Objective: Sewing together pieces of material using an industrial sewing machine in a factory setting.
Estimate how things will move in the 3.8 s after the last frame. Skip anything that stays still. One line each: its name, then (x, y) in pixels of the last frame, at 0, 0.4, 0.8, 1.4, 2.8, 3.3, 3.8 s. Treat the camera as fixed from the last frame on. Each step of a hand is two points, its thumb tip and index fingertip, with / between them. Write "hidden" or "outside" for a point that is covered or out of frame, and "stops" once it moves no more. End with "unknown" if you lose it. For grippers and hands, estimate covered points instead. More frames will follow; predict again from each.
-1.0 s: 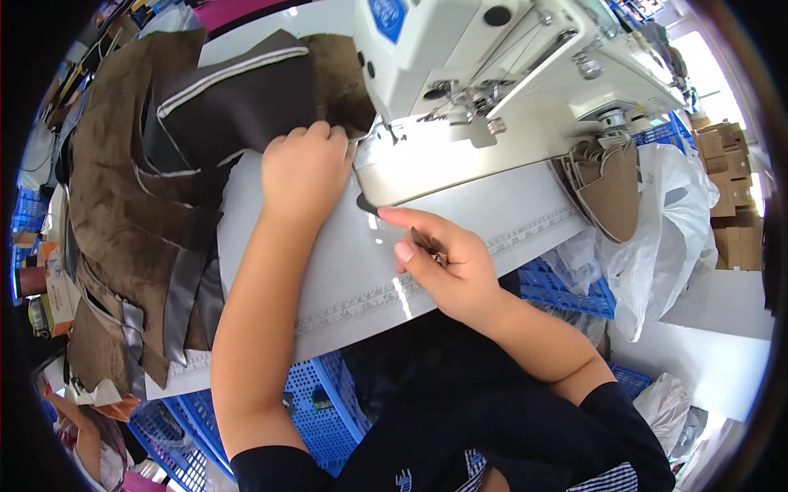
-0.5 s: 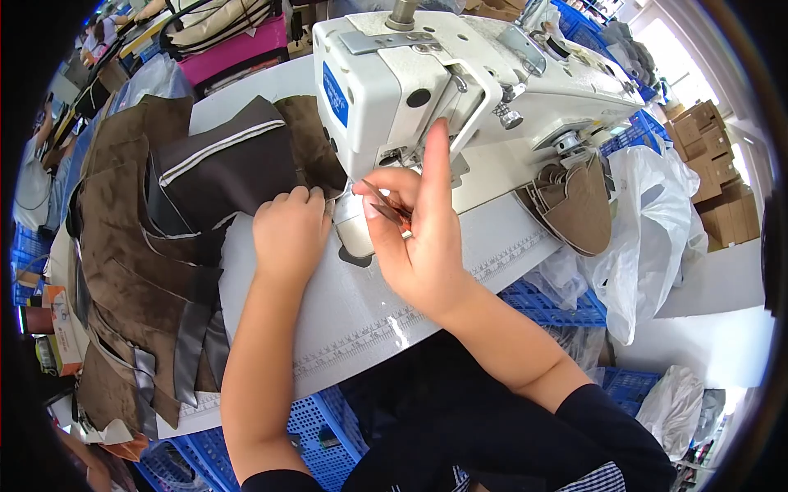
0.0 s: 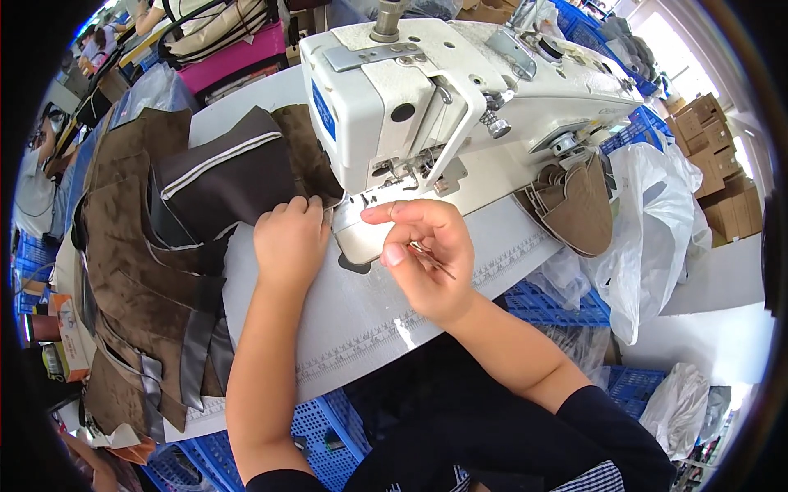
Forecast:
small metal thread snips: (428, 257) (426, 289) (358, 260) hidden (312, 215) hidden hidden
left hand: (323, 218)/(316, 203) (300, 215)/(289, 216) (288, 227)/(281, 217) (284, 238)/(288, 213) (278, 214)/(271, 211) (274, 204)/(264, 210) (280, 206)/(268, 210)
right hand: (386, 248)/(392, 214) (390, 275)/(379, 247) (365, 270)/(357, 244) (350, 233)/(332, 208) (326, 228)/(326, 210) (318, 229)/(308, 209) (317, 227)/(307, 207)

